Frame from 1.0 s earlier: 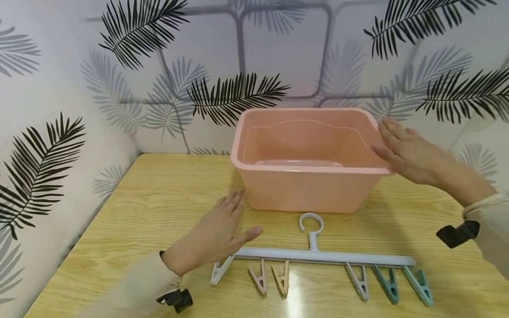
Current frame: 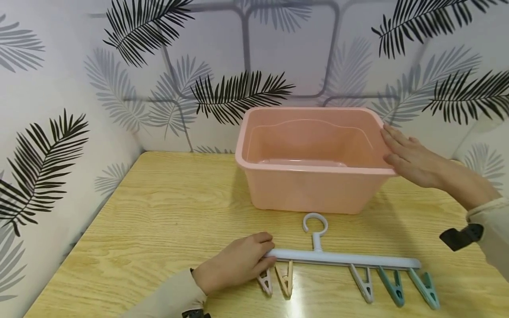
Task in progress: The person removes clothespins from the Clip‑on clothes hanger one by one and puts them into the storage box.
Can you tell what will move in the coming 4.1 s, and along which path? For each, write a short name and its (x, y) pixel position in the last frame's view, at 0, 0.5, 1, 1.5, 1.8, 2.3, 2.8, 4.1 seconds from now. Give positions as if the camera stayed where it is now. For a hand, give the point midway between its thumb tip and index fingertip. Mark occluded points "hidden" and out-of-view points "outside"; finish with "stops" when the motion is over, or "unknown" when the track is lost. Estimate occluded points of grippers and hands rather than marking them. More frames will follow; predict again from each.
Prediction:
pale blue clip-on clothes hanger: (319, 257) (319, 257) (319, 256) (317, 249) (317, 249) (315, 234) (313, 231) (309, 199)
light teal clothespin: (426, 290) (426, 290) (427, 291) (424, 284) (424, 285) (415, 260) (419, 258) (435, 217)
dark teal clothespin: (394, 287) (394, 287) (394, 289) (388, 281) (387, 281) (378, 256) (377, 254) (386, 217)
left hand: (275, 248) (277, 248) (277, 247) (272, 241) (271, 239) (267, 226) (263, 224) (261, 199)

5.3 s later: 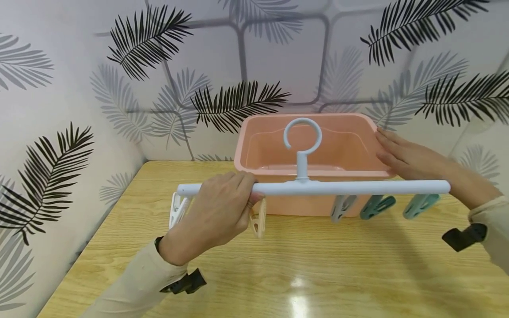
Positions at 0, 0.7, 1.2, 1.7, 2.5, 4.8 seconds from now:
pale blue clip-on clothes hanger: (303, 187) (295, 181) (298, 182) (298, 186) (300, 187) (308, 177)
light teal clothespin: (420, 206) (406, 191) (412, 194) (420, 204) (425, 215) (445, 198)
dark teal clothespin: (375, 207) (366, 198) (370, 201) (370, 204) (370, 209) (375, 195)
left hand: (256, 190) (253, 189) (253, 188) (257, 196) (264, 189) (270, 184)
right hand: (363, 144) (399, 138) (401, 177) (398, 203) (404, 211) (426, 196)

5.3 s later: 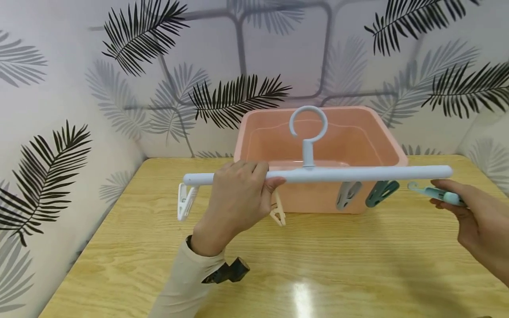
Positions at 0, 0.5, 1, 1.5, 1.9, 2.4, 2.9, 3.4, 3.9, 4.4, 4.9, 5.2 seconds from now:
pale blue clip-on clothes hanger: (309, 174) (302, 174) (287, 178) (284, 176) (285, 177) (289, 179) (292, 185) (290, 186) (287, 180) (288, 179) (287, 178) (288, 174)
light teal clothespin: (461, 191) (466, 188) (464, 176) (450, 157) (426, 146) (404, 132) (373, 126) (353, 125) (347, 130) hidden hidden hidden
dark teal clothespin: (381, 193) (374, 191) (369, 208) (354, 194) (358, 198) (367, 200) (364, 205) (361, 207) (359, 197) (358, 195) (354, 197) (357, 192)
left hand: (271, 180) (265, 181) (258, 189) (258, 184) (261, 180) (264, 183) (269, 187) (265, 189) (263, 187) (264, 182) (265, 179) (266, 177)

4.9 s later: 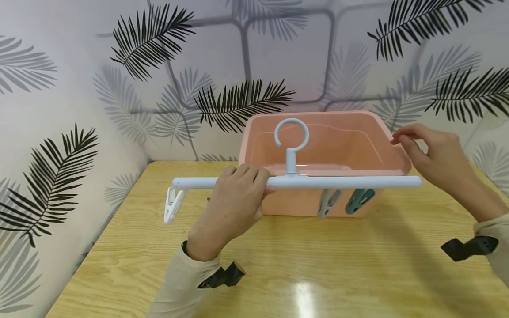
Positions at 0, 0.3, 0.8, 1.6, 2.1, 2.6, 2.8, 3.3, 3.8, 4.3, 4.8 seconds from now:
pale blue clip-on clothes hanger: (292, 181) (293, 177) (296, 171) (308, 177) (306, 176) (307, 178) (305, 178) (305, 178) (303, 179) (301, 178) (301, 183)
dark teal clothespin: (359, 201) (362, 196) (366, 189) (375, 200) (385, 204) (394, 208) (396, 208) (398, 203) (385, 210) (397, 202) (398, 207)
left hand: (269, 182) (270, 180) (274, 175) (283, 179) (281, 180) (281, 181) (280, 182) (280, 181) (278, 182) stops
right hand: (386, 139) (409, 141) (417, 173) (367, 204) (370, 206) (378, 203) (380, 204) (381, 201) (368, 208) (377, 204) (379, 209)

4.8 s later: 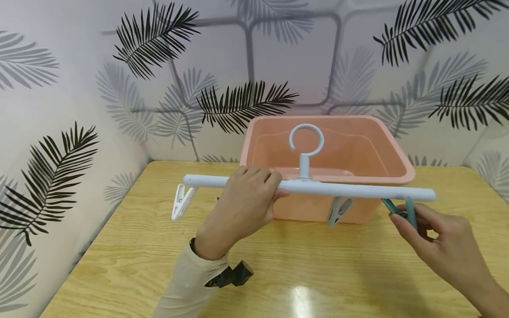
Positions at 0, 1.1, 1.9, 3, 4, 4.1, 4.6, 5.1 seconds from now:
pale blue clip-on clothes hanger: (305, 186) (309, 190) (308, 187) (315, 184) (298, 182) (299, 184) stops
dark teal clothespin: (403, 214) (410, 216) (418, 210) (428, 209) (403, 212) (401, 216) (416, 212) (421, 196)
right hand: (383, 215) (394, 218) (396, 207) (410, 212) (386, 217) (386, 219) (405, 217) (411, 195)

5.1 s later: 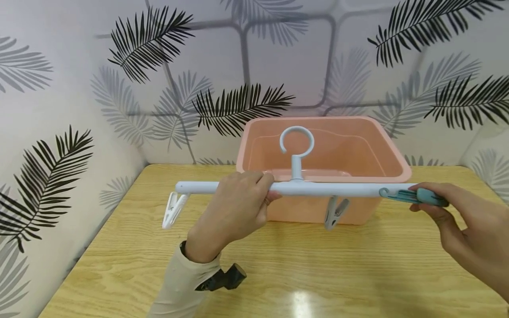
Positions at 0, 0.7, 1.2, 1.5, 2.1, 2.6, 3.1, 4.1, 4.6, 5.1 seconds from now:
dark teal clothespin: (416, 196) (428, 178) (423, 163) (416, 158) (400, 152) (391, 146) (385, 142) (371, 145) (365, 148) (363, 144)
right hand: (406, 196) (417, 176) (409, 163) (405, 158) (389, 154) (382, 147) (374, 144) (362, 149) (355, 153) (354, 151)

